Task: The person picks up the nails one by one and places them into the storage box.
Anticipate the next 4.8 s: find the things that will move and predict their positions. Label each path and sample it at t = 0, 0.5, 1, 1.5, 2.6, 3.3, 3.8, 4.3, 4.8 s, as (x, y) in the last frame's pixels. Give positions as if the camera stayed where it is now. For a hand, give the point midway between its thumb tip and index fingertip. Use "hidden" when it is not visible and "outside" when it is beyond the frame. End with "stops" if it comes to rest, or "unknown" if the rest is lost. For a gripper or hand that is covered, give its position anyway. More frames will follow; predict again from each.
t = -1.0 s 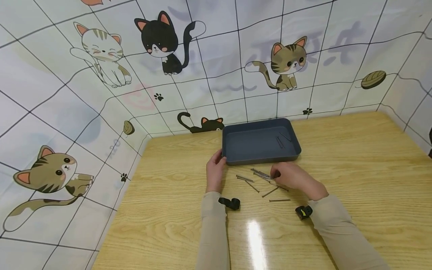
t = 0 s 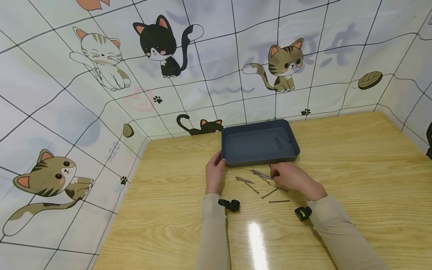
long steel nail: (271, 168) (269, 168) (272, 169) (275, 174) (276, 173) (271, 158) (267, 140) (263, 135) (261, 135)
right hand: (276, 178) (275, 173) (275, 172) (277, 174) (277, 170) (273, 158) (269, 141) (266, 135) (264, 134)

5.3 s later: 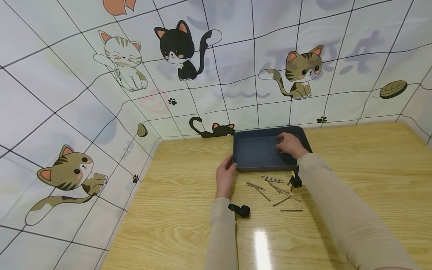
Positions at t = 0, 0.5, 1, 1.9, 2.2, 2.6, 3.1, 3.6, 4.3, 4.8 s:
right hand: (280, 142) (280, 144) (281, 145) (278, 136) (280, 138) (285, 149) (292, 158) (294, 168) (295, 179) (298, 179)

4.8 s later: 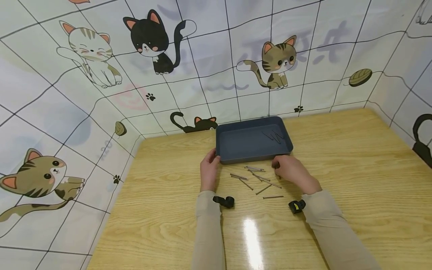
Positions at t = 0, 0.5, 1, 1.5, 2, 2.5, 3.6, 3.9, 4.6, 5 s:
long steel nail: hidden hidden hidden hidden (277, 168) (273, 157) (273, 134) (273, 137) hidden hidden
right hand: (278, 168) (280, 169) (280, 174) (279, 174) (278, 168) (275, 158) (275, 131) (275, 135) (278, 141) (278, 142)

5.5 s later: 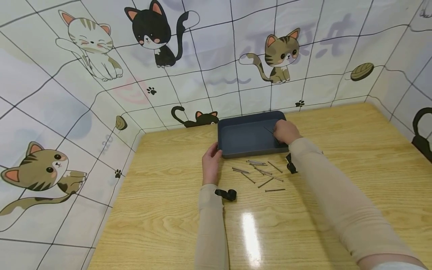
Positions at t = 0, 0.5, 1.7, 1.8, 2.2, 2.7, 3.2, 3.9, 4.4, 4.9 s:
right hand: (281, 134) (278, 128) (280, 144) (280, 145) (276, 150) (275, 154) (275, 160) (278, 162) (280, 164) (282, 168)

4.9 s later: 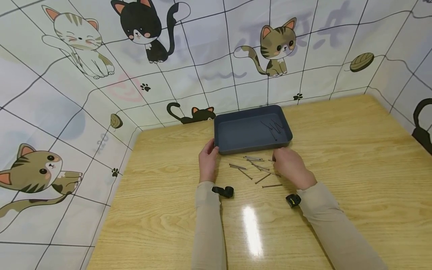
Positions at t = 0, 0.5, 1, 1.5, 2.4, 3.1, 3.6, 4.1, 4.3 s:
long steel nail: (271, 160) (274, 158) (265, 144) (263, 123) (259, 123) hidden hidden hidden hidden
right hand: (280, 164) (278, 160) (269, 145) (266, 119) (261, 121) (267, 127) (267, 128) (266, 119) (266, 118)

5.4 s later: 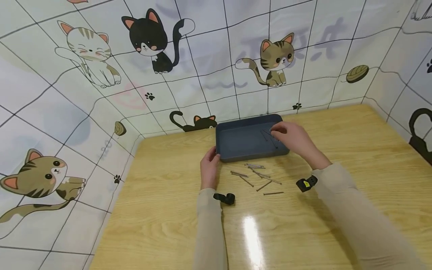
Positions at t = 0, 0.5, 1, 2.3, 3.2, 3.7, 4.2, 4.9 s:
right hand: (274, 131) (273, 150) (270, 157) (268, 176) (270, 176) (267, 173) (270, 174) (271, 170)

